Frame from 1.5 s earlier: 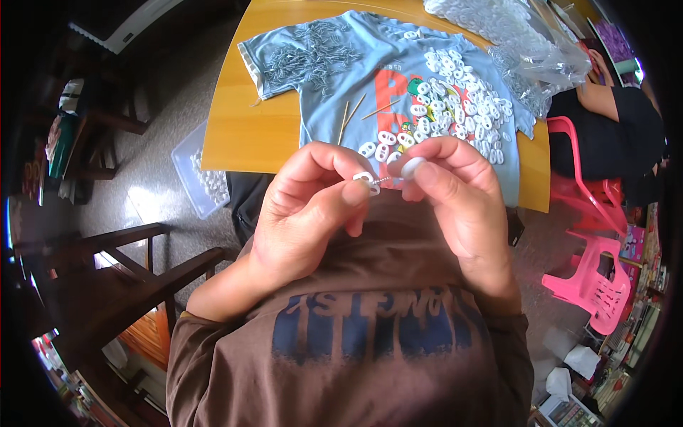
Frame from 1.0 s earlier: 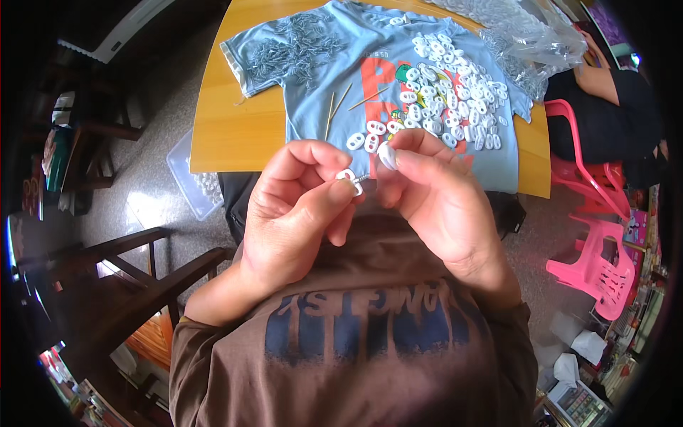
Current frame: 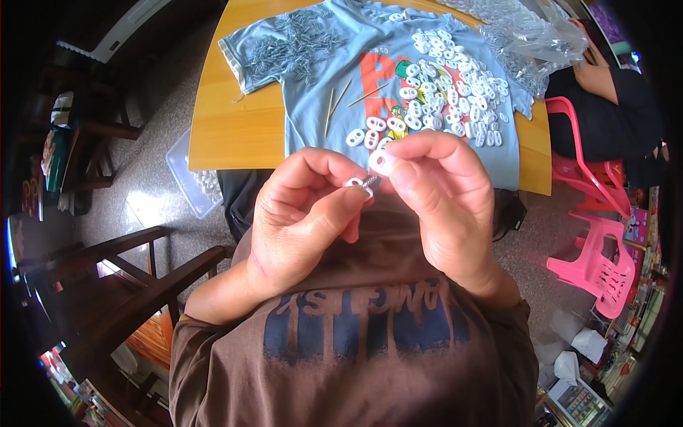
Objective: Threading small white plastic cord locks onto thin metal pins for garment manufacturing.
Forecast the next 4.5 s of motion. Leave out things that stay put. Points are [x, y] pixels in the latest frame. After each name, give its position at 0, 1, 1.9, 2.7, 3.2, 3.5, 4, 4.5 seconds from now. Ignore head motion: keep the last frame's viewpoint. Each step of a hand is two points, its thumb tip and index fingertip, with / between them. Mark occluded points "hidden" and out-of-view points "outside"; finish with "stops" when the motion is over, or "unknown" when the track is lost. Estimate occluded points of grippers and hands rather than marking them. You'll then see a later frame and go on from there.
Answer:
white plastic cord lock insert: [360, 187] [362, 183] [362, 193] [368, 196] [375, 190] [378, 190] [385, 186] [397, 206]
white oval cord lock housing: [383, 162] [398, 171] [393, 190] [388, 189] [387, 179] [388, 180] [392, 174] [402, 195]
small metal spring: [370, 179] [375, 179] [377, 189] [377, 191] hidden hidden hidden hidden
left hand: [354, 195]/[353, 179] [355, 192]/[361, 176] [357, 202]/[364, 183] [364, 205]/[370, 186] [369, 203]/[365, 180] [370, 206]/[365, 173] [368, 200]/[374, 157] [381, 226]/[387, 171]
right hand: [402, 171]/[390, 148] [417, 165]/[390, 144] [399, 188]/[381, 170] [396, 186]/[389, 172] [396, 179]/[390, 166] [398, 179]/[391, 160] [392, 192]/[389, 153] [401, 213]/[393, 166]

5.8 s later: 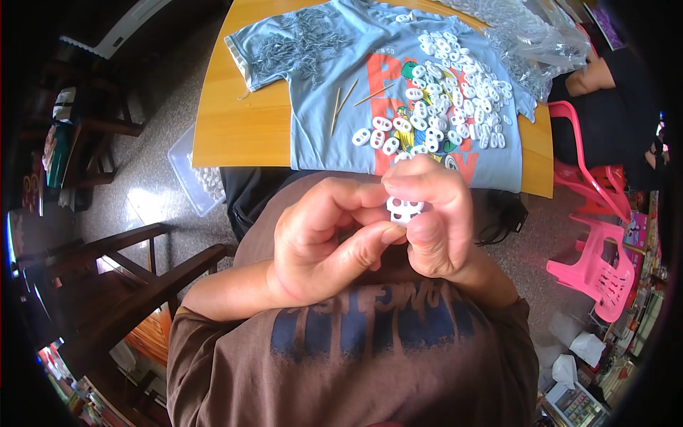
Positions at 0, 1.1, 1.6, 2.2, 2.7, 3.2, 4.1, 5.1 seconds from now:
left hand: [387, 239]/[386, 195] [375, 229]/[374, 193] [309, 165]/[311, 154] [161, 157]/[163, 152] [182, 98]/[185, 84] [414, 116]/[422, 105] [446, 112]/[457, 101] [323, 185]/[330, 164]
right hand: [407, 226]/[391, 182] [402, 230]/[386, 190] [371, 206]/[364, 161] [354, 206]/[340, 193] [326, 226]/[316, 218] [349, 229]/[345, 221] [342, 221]/[338, 213] [382, 200]/[377, 182]

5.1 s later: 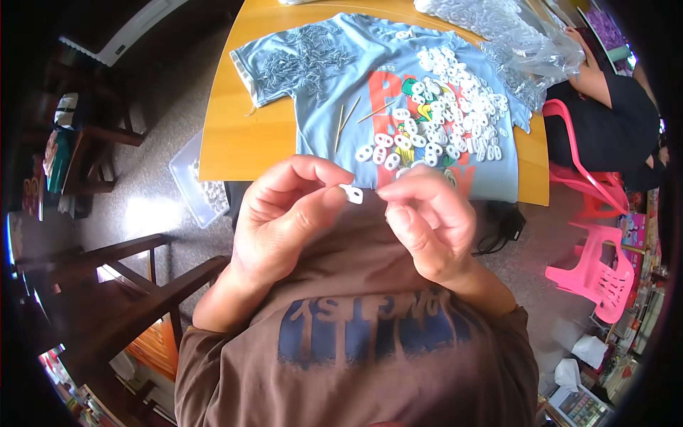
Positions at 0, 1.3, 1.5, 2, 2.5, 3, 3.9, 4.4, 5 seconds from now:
white plastic cord lock insert: [352, 193] [340, 175] [343, 177] [345, 177] [348, 178] [341, 176] stops
left hand: [335, 198]/[341, 178] [331, 175]/[339, 169] [334, 177]/[342, 171] [335, 179]/[343, 172] [339, 179]/[344, 174] [333, 176]/[339, 171] [334, 177]/[340, 174] [333, 176]/[339, 173] [329, 173]/[337, 170]
right hand: [389, 211]/[384, 195] [418, 132]/[421, 122] [396, 141]/[399, 131] [391, 143]/[395, 139] [375, 101]/[377, 91] [361, 75]/[359, 71] [363, 52]/[365, 53] [362, 56]/[364, 57] [357, 54]/[363, 60]

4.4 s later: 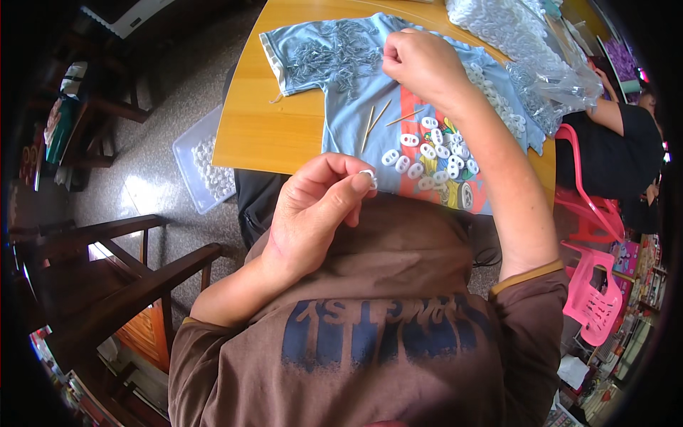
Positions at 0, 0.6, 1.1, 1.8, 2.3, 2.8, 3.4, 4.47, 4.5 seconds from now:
white plastic cord lock insert: [369, 178] [367, 175] hidden hidden [380, 199] [383, 199] [385, 204] stops
small metal spring: hidden hidden [388, 187] [383, 195] [394, 196] [392, 202] hidden hidden hidden
left hand: [362, 178]/[367, 175] [360, 175]/[367, 173] [361, 188]/[375, 166] [371, 207]/[370, 192] [372, 203]/[375, 172] [370, 205]/[372, 185] [372, 209]/[373, 198] [374, 217]/[379, 201] [374, 217]/[380, 203]
right hand: [393, 59]/[394, 60] [393, 56]/[396, 63] [401, 183]/[395, 186] [396, 204]/[384, 187] [409, 199]/[404, 199] [402, 206]/[404, 201] [401, 210]/[408, 205] stops

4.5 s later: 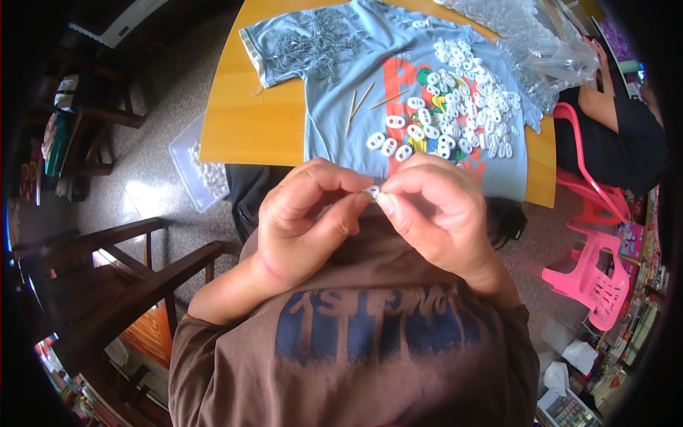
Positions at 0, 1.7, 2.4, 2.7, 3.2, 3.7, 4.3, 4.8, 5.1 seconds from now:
white plastic cord lock insert: [371, 192] [356, 174] [359, 175] [363, 178] [365, 181] [369, 185] [372, 183] [374, 182] [381, 188]
white oval cord lock housing: [396, 122] [399, 165] [401, 172] [396, 177] [399, 174] [395, 183] [386, 178] [383, 174] [388, 177]
left hand: [359, 202]/[363, 187] [343, 177]/[346, 156] [347, 181]/[354, 160] [352, 184]/[359, 164] [352, 188]/[359, 167] [358, 192]/[364, 172] [364, 193]/[365, 172] [364, 192]/[369, 151] [365, 199]/[372, 153]
right hand: [389, 196]/[394, 188] [398, 171]/[396, 157] [406, 179]/[387, 151] [403, 182]/[381, 153] [407, 179]/[383, 150] [406, 188]/[379, 157] [396, 182]/[391, 164] [383, 195]/[379, 154] [382, 200]/[382, 151]

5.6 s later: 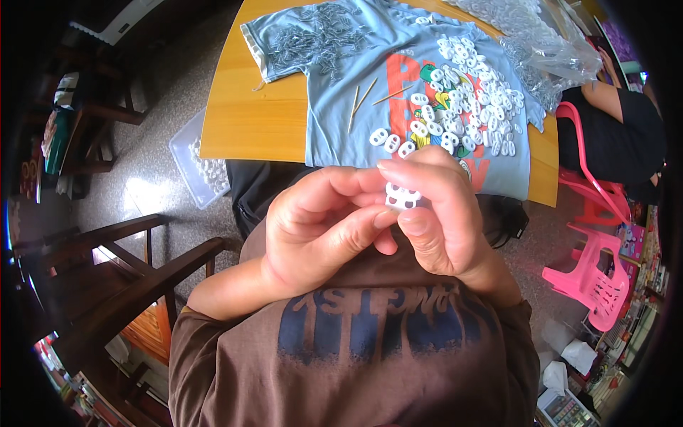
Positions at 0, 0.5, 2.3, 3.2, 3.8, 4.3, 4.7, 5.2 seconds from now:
white plastic cord lock insert: [400, 203] [413, 199] [401, 201] [391, 191] hidden hidden hidden hidden
white oval cord lock housing: [403, 192] [417, 192] [402, 194] [391, 185] hidden hidden hidden hidden
left hand: [380, 224]/[388, 183] [397, 220]/[395, 189] [386, 215]/[379, 188] [376, 204]/[380, 184] [163, 169]/[153, 167] [400, 85]/[404, 71] [429, 89]/[435, 82] [436, 87]/[433, 80]
right hand: [396, 214]/[390, 162] [421, 208]/[402, 166] [410, 206]/[390, 175] [395, 199]/[396, 165] [351, 205]/[344, 195] [349, 238]/[347, 228] [355, 237]/[355, 228] [398, 189]/[396, 183]

